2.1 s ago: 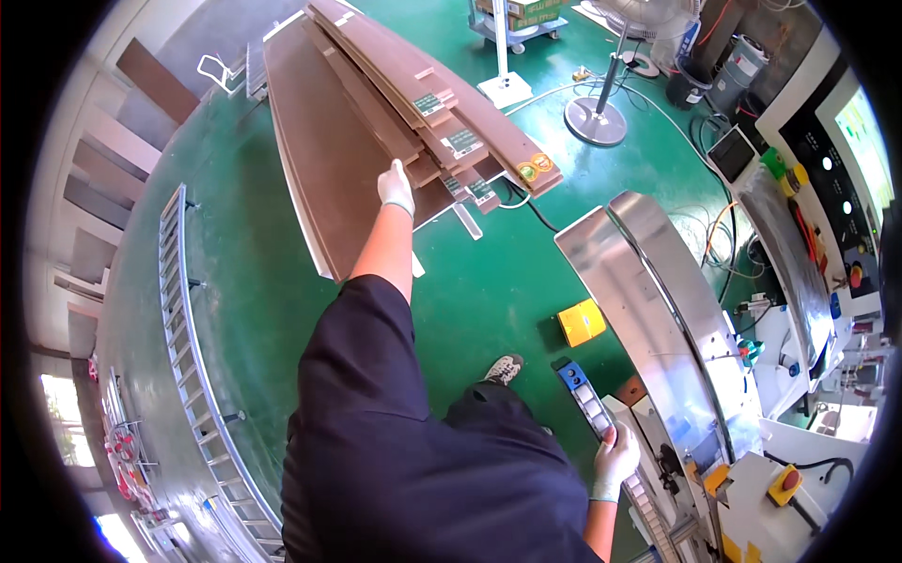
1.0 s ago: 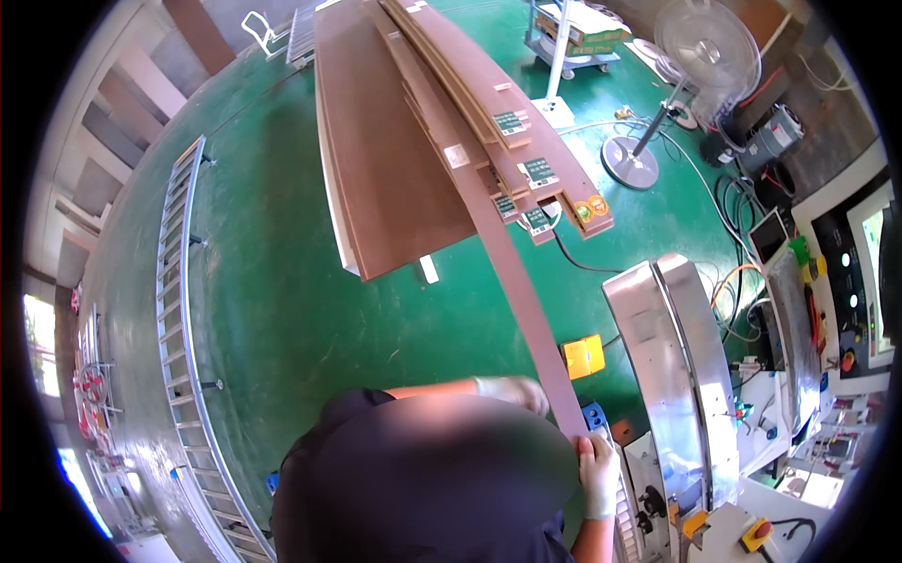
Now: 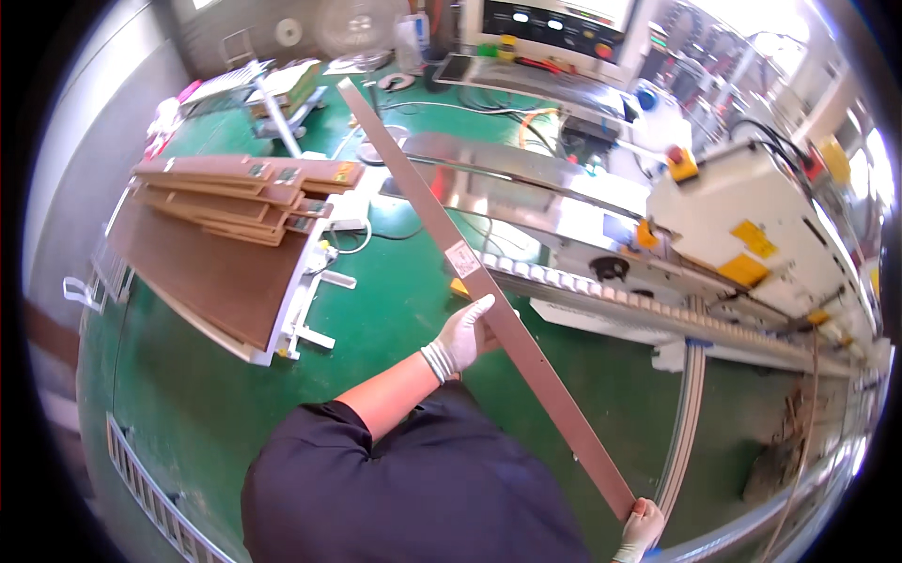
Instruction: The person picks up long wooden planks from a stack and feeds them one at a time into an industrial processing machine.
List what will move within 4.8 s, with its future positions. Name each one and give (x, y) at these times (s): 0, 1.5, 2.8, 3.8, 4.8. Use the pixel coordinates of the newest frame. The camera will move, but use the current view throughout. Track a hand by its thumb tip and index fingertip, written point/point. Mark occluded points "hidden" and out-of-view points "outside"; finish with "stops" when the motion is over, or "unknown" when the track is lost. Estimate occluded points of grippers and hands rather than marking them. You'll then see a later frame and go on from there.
long narrow brown plank: (486, 293) (587, 302) (641, 312) (730, 341) hidden
left hand: (487, 299)/(504, 304) (565, 258)/(563, 265) (635, 269)/(638, 282) (668, 321)/(663, 318) (255, 227)/(257, 239)
right hand: (643, 497)/(638, 513) (568, 395)/(565, 399) (633, 407)/(618, 431) (695, 329)/(703, 324) (572, 278)/(577, 287)

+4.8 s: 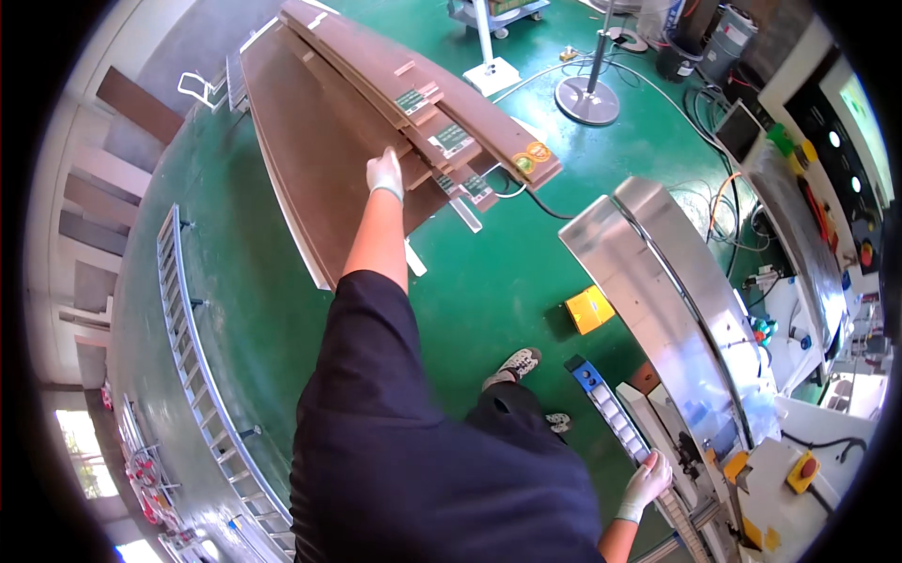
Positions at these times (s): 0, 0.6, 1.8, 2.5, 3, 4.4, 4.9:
long narrow brown plank: (358, 104) (353, 111) (373, 180) (406, 319) outside (626, 521) (678, 496)
left hand: (391, 150)/(390, 161) (402, 148)/(397, 157) (548, 369)/(550, 374) (406, 251)/(441, 270) (549, 487)/(570, 474) (634, 475)/(624, 473) (691, 447)/(678, 456)
right hand: (655, 453)/(652, 455) (662, 444)/(653, 447) (554, 341)/(552, 325) (642, 513)/(655, 504) outside (516, 559)/(538, 560) (570, 538)/(547, 547)

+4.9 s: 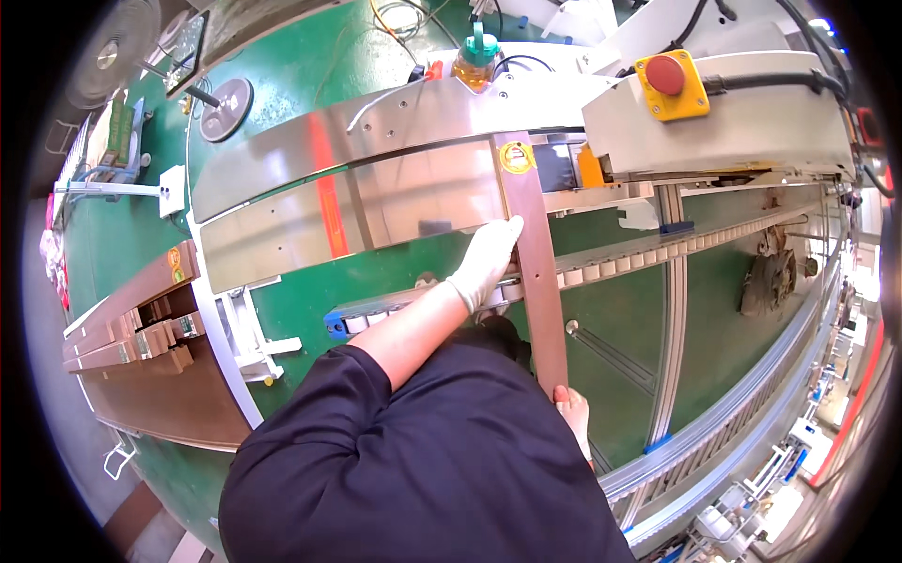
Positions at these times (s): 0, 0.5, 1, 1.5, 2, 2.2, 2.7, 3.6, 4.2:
long narrow brown plank: (543, 296) (571, 262) (640, 257) (705, 269) (749, 294) (749, 294) hidden hidden hidden
long narrow brown plank: hidden hidden hidden hidden hidden hidden (139, 404) (140, 443) (166, 449)
left hand: (520, 219)/(528, 235) (552, 220)/(554, 235) (612, 205)/(617, 220) (668, 192)/(667, 207) (572, 282)/(559, 254) (457, 294)/(441, 296) (226, 345)/(240, 340) (267, 364)/(281, 352) (191, 393)/(192, 367)
right hand: (560, 386)/(562, 404) (584, 385)/(578, 404) (631, 361)/(624, 377) (674, 331)/(670, 336) (613, 255)/(617, 239) (560, 258)/(565, 251) (419, 281)/(434, 277) (295, 356)/(278, 342) (394, 364)/(388, 356)

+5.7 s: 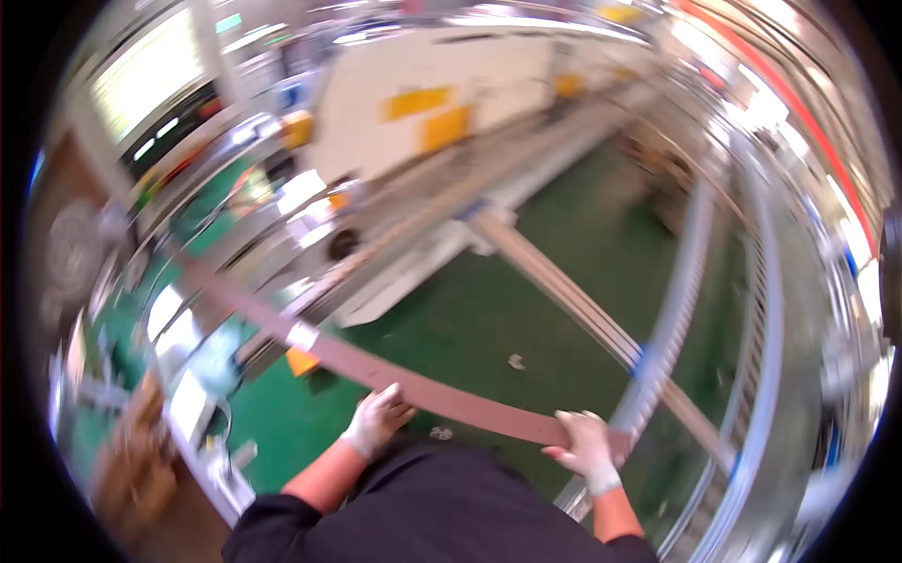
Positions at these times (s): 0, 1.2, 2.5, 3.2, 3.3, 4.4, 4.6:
long narrow brown plank: (369, 370) (348, 318) (324, 249) (377, 224) (380, 222) (469, 152) (469, 152)
left hand: (393, 387)/(403, 385) (412, 373)/(417, 390) (325, 254)/(332, 259) (365, 226)/(374, 230) (368, 224)/(377, 228) (362, 268)/(352, 269) (306, 323)/(292, 316)
right hand: (552, 445)/(567, 415) (432, 371)/(435, 358) (412, 333)/(433, 353) (461, 300)/(477, 323) (465, 298)/(480, 320) (394, 255)/(386, 236) (358, 288)/(346, 270)

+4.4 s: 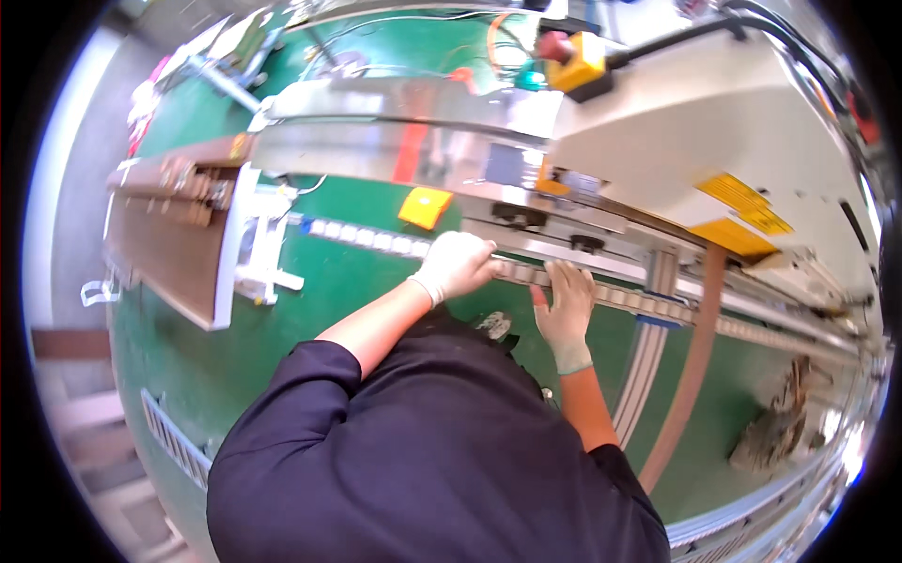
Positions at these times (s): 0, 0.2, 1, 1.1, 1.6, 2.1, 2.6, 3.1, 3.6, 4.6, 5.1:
short brown plank with green and white labels: hidden hidden (170, 212) (170, 215) (167, 214) (167, 214) (164, 213) (161, 221) (164, 231) (262, 247) (402, 224)
left hand: (496, 265)/(489, 250) (397, 252)/(393, 229) (198, 212)/(206, 222) (196, 212)/(203, 226) (213, 247)/(224, 247) (192, 271)/(209, 273) (186, 215)/(202, 233) (181, 233)/(197, 246) (205, 246)/(223, 252) (289, 215)/(303, 217) (438, 205)/(436, 223)
right hand: (537, 288)/(552, 263) (471, 280)/(481, 247) (385, 236)/(404, 232) (385, 235)/(407, 233) (395, 229)/(412, 230) (249, 230)/(252, 228) (218, 207)/(232, 212) (202, 220)/(211, 221) (205, 248)/(215, 231) (356, 377)/(377, 345) (417, 372)/(435, 374)

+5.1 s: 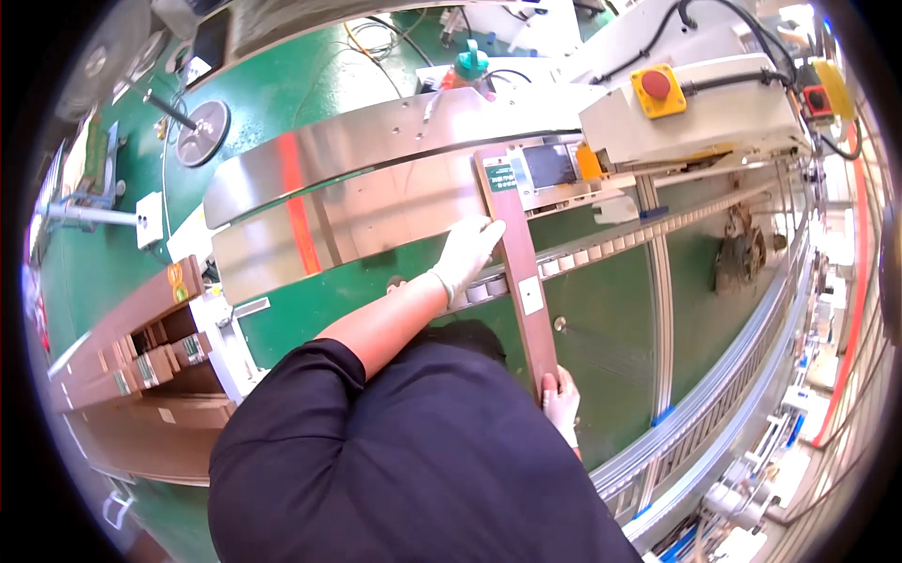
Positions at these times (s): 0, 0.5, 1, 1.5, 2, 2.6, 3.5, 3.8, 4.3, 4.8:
short brown plank with green and white labels: (521, 267) (569, 228) (639, 223) (714, 239) (714, 239) hidden hidden hidden hidden hidden
short brown plank with white label: (176, 414) (176, 414) (176, 414) hidden hidden (178, 414) (250, 434) (330, 372) (534, 260) (578, 228)
left hand: (501, 227)/(497, 243) (540, 210)/(547, 223) (599, 192)/(601, 204) (605, 237)/(594, 231) (381, 298)/(366, 291) (219, 398)/(228, 399) (364, 366)/(372, 339) (293, 337)/(297, 314) (511, 231)/(517, 233) (540, 211)/(543, 220)
right hand: (547, 374)/(552, 366) (586, 346)/(582, 352) (638, 315)/(629, 322) (658, 255)/(670, 242) (514, 259)/(515, 251) (463, 264)/(473, 260) (352, 341)/(339, 327) (532, 307)/(517, 286) (550, 354)/(548, 356) (583, 331)/(578, 345)

